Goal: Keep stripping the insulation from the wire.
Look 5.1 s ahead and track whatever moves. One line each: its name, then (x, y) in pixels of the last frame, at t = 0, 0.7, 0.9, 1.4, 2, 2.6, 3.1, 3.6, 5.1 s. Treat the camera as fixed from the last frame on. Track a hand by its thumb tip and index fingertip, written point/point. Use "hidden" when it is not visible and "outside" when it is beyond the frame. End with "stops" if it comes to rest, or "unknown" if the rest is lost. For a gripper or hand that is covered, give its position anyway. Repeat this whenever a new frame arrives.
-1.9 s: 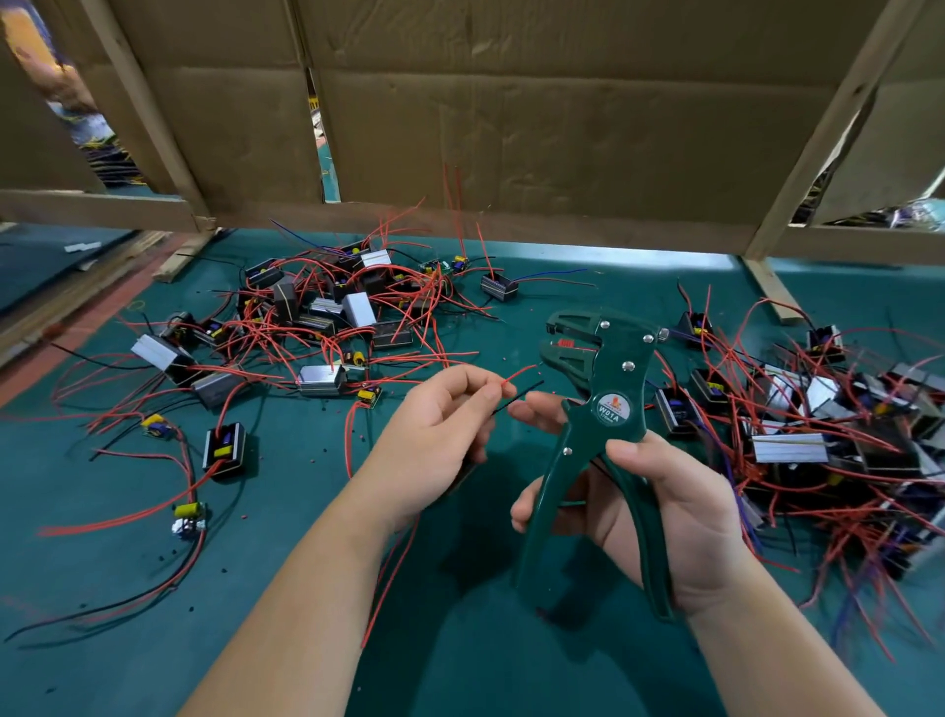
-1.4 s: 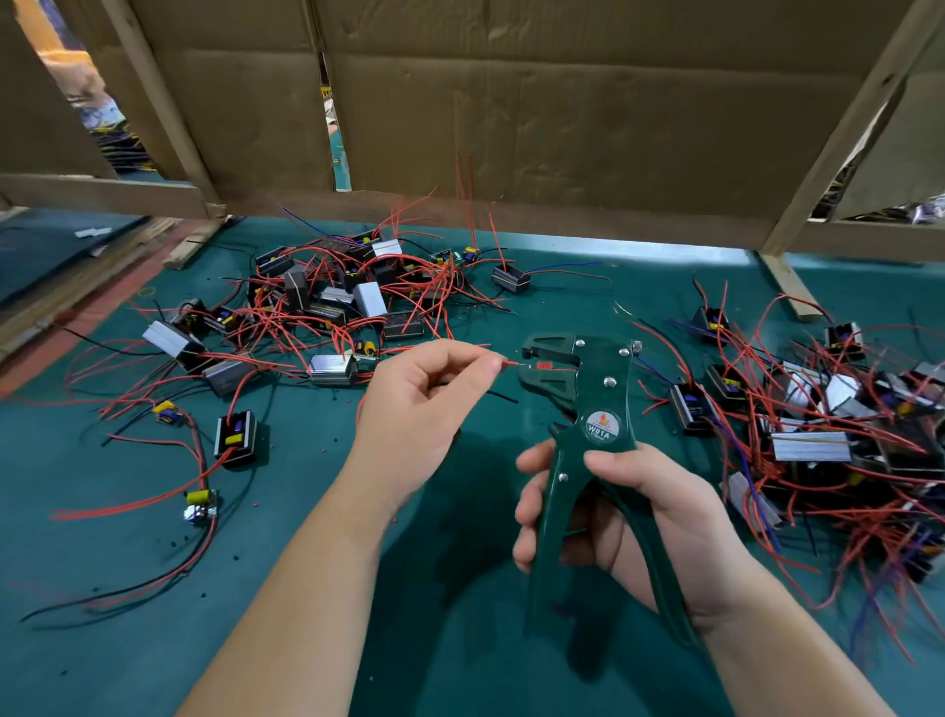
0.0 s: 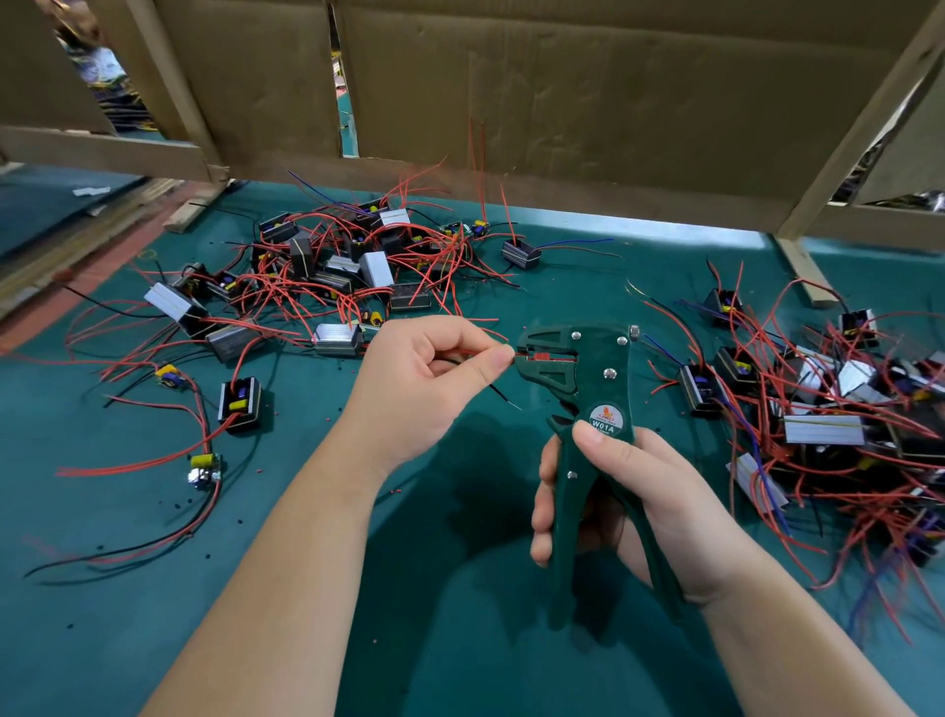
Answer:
green wire stripper: (602, 423) (644, 398) (651, 394) (600, 418) (598, 430) (599, 428) (702, 380) (586, 414) (679, 379)
black and silver module with red wires: hidden hidden hidden (450, 417) (447, 426) (441, 428) (428, 404) (505, 420) (747, 358)
left hand: (508, 353)/(509, 369) (487, 356)/(484, 388) (468, 336)/(476, 359) (510, 355)/(519, 334) (505, 353)/(517, 360) (503, 349)/(510, 361) (457, 324)/(473, 352) (460, 321)/(462, 308) (433, 345)/(444, 256)
right hand: (568, 437)/(537, 479) (619, 389)/(600, 462) (630, 395)/(599, 454) (594, 459)/(514, 471) (570, 469)/(516, 485) (561, 434)/(533, 493) (659, 386)/(627, 415) (555, 467)/(486, 426) (634, 405)/(599, 352)

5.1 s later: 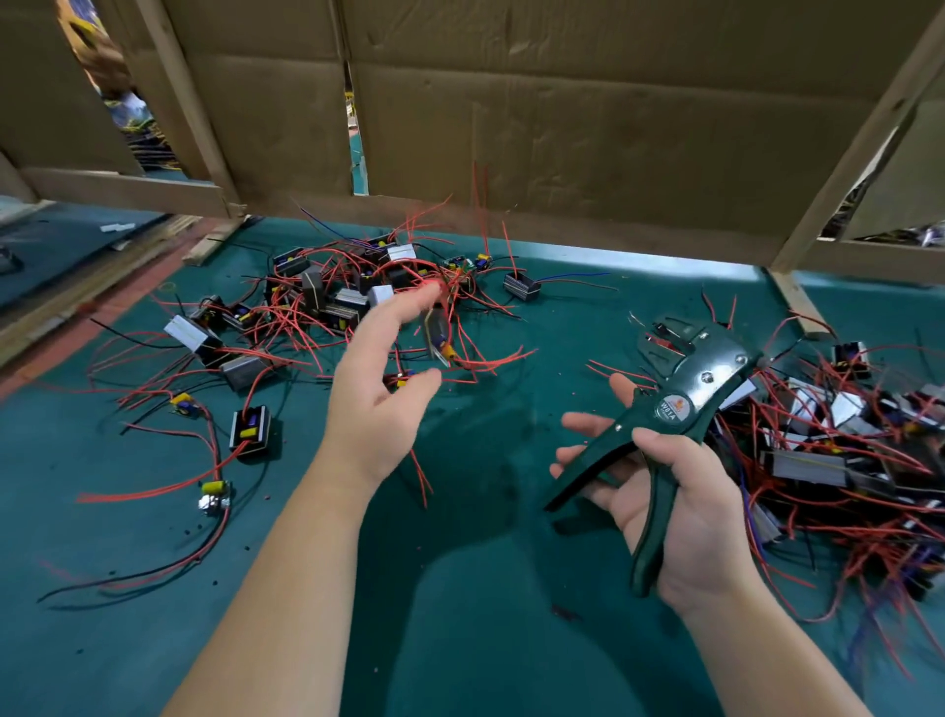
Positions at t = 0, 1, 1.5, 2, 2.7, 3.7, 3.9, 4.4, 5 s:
green wire stripper: (672, 411) (672, 410) (670, 408) (662, 411) (654, 413) (625, 417) (616, 419) (617, 417) (604, 437)
small circuit board with yellow part and red wires: (440, 340) (475, 423) (475, 387) (446, 343) stops
black and silver module with red wires: (417, 331) (417, 331) (417, 331) (417, 331) (441, 378) (500, 383) (503, 429) (475, 433) (488, 454)
left hand: (437, 377)/(448, 294) (436, 370)/(449, 363) (479, 388)/(473, 383) (441, 293)/(415, 318) (444, 369)/(447, 356) (508, 337)/(505, 349) (502, 355)/(519, 354) (482, 333)/(507, 335) (513, 359)/(523, 366)
right hand: (628, 437)/(596, 384) (646, 432)/(587, 399) (651, 430)/(590, 405) (640, 433)/(576, 410) (634, 433)/(572, 409) (612, 418)/(558, 449) (610, 418)/(548, 444) (627, 403)/(548, 432) (596, 463)/(517, 476)

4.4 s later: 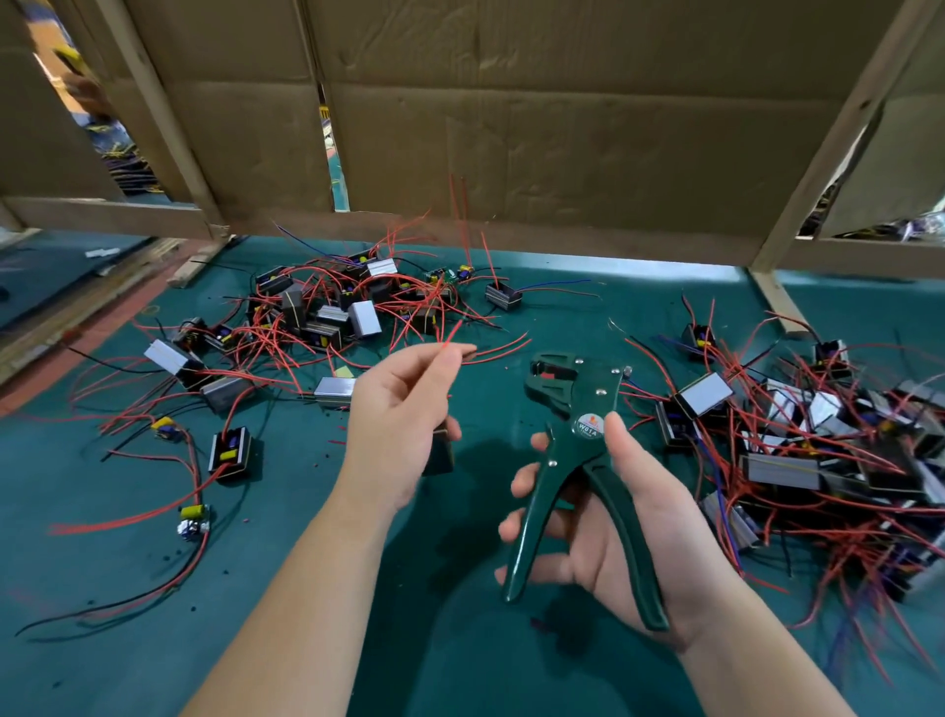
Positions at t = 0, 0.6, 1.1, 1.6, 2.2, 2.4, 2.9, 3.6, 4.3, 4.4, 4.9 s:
green wire stripper: (585, 429) (566, 451) (568, 457) (587, 442) (560, 456) (560, 459) (556, 466) (573, 446) (530, 460) (563, 438) (668, 394)
black and silver module with red wires: (437, 452) (448, 474) (437, 485) (424, 490) (409, 497) (409, 498) (407, 500) (451, 473) (494, 448) (533, 395) (598, 408)
left hand: (451, 349)/(477, 350) (480, 374)/(490, 381) (485, 381)/(492, 387) (463, 373)/(486, 401) (468, 384)/(487, 414) (473, 392)/(470, 429) (470, 393)/(463, 431) (457, 396)/(471, 422) (426, 367)/(435, 368) (408, 356)/(426, 351) (329, 406)/(290, 369)
right hand: (593, 414)/(519, 445) (554, 479)/(485, 492) (541, 475)/(499, 512) (546, 433)/(533, 507) (551, 490)/(492, 511) (550, 487)/(492, 515) (551, 491)/(494, 528) (583, 422)/(533, 502) (513, 511)/(466, 475) (530, 490)/(515, 439) (614, 430)/(609, 396)

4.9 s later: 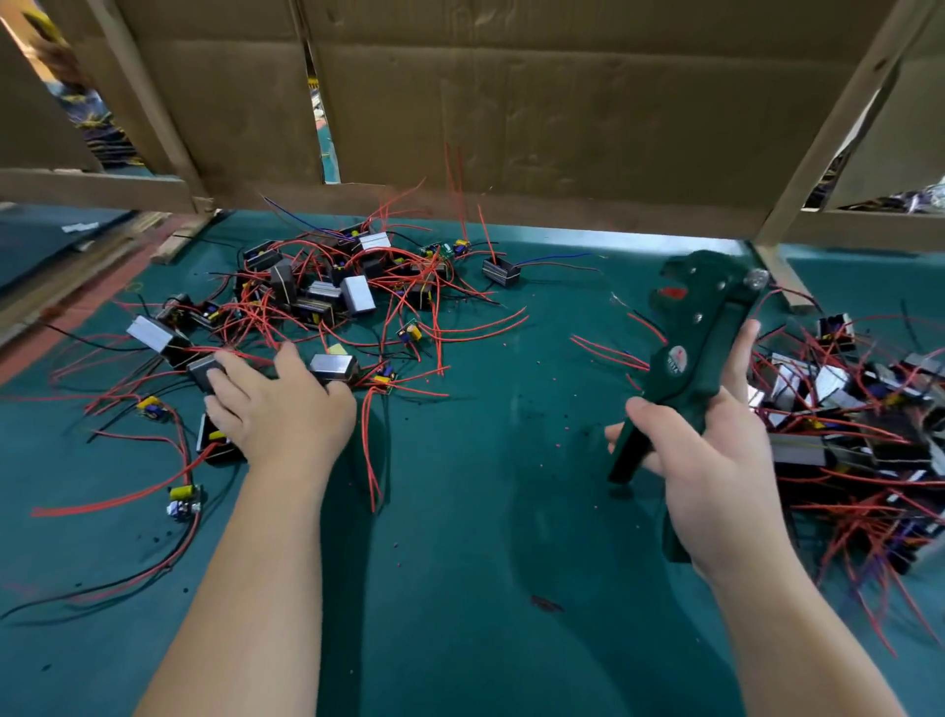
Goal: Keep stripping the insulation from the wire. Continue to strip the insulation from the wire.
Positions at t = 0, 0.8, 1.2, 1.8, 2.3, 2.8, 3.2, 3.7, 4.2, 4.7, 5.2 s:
green wire stripper: (679, 365) (625, 383) (622, 387) (629, 387) (626, 390) (630, 397) (634, 396) (634, 394) (667, 384) (670, 379) (621, 394)
black and silver module with red wires: (606, 380) (728, 403) stops
black and silver module with red wires: hidden hidden (430, 364) (430, 364) (448, 394) (465, 425) (466, 457) (473, 469) (436, 506) (447, 484) (457, 494)
left hand: (324, 385)/(281, 346) (440, 375)/(478, 357) (269, 326)/(263, 299) (462, 408)/(452, 319) (489, 385)/(458, 394) (490, 356)/(512, 351) (507, 375)/(510, 371) (522, 393)/(515, 406) (539, 400)/(535, 420) (498, 380)/(513, 399) (528, 395)/(530, 414)
right hand: (623, 404)/(617, 368) (582, 433)/(574, 375) (593, 438)/(577, 397) (587, 437)/(580, 404) (593, 442)/(576, 408) (596, 445)/(577, 388) (615, 447)/(529, 396) (617, 433)/(534, 384) (658, 434)/(554, 374) (660, 424)/(574, 370) (594, 443)/(522, 394)

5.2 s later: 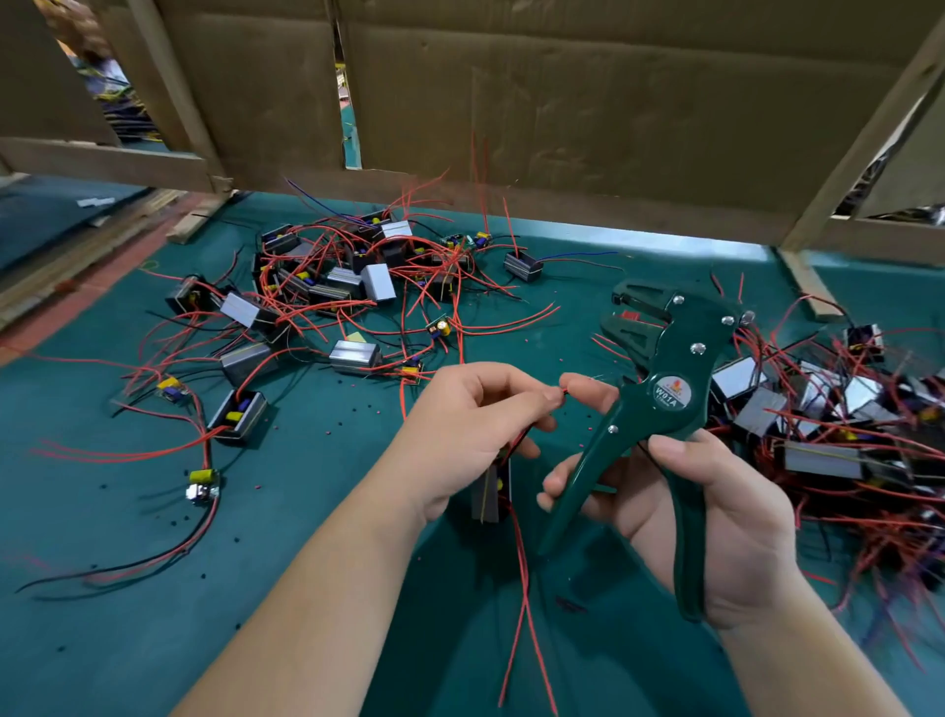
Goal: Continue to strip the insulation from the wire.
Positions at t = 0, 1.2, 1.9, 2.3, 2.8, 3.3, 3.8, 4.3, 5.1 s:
green wire stripper: (666, 396) (605, 438) (600, 441) (618, 417) (678, 403) (618, 423) (600, 433) (604, 438) (612, 428)
black and silver module with red wires: (492, 491) (443, 455) (425, 462) (441, 462) (425, 451) (447, 440) (482, 452) (474, 453) (454, 450)
left hand: (558, 393)/(562, 413) (514, 350)/(526, 356) (508, 364)/(505, 374) (503, 357)/(510, 396) (470, 335)/(462, 372) (484, 339)/(484, 357) (505, 354)/(502, 381) (511, 364)/(507, 391) (492, 346)/(516, 380)
right hand: (644, 445)/(556, 391) (569, 470)/(518, 487) (577, 469)/(525, 499) (586, 415)/(564, 486) (647, 409)/(616, 459) (615, 474)/(544, 469) (593, 480)/(516, 478) (593, 477)/(529, 491) (574, 483)/(529, 464)

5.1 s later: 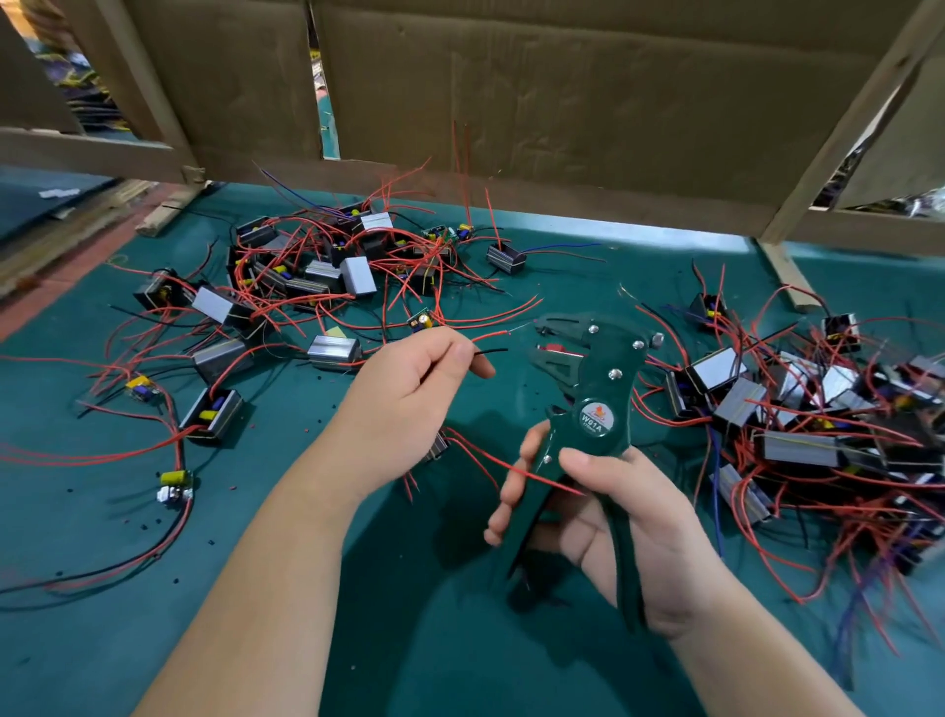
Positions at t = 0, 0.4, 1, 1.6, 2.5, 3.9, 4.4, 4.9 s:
green wire stripper: (592, 421) (674, 389) (586, 411) (529, 464) (746, 382) (625, 398) (606, 412) (610, 407)
black and silver module with red wires: (433, 446) (463, 467) (494, 460) (484, 538) (649, 445) hidden hidden hidden
black and silver module with red wires: (332, 350) (332, 350) (332, 350) (337, 351) (343, 352) (389, 288) (389, 288) (406, 353)
left hand: (472, 339)/(497, 374) (497, 340)/(524, 375) (499, 352)/(501, 355) (331, 287)/(345, 293) (336, 367)/(339, 327) (382, 294)/(403, 278) (389, 345)/(386, 272) (393, 323)/(402, 329)
right hand: (554, 478)/(509, 459) (671, 400)/(587, 390) (579, 451)/(466, 428) (519, 536)/(460, 490) (675, 427)/(664, 357) (603, 447)/(527, 388) (607, 471)/(507, 432) (620, 471)/(499, 420)

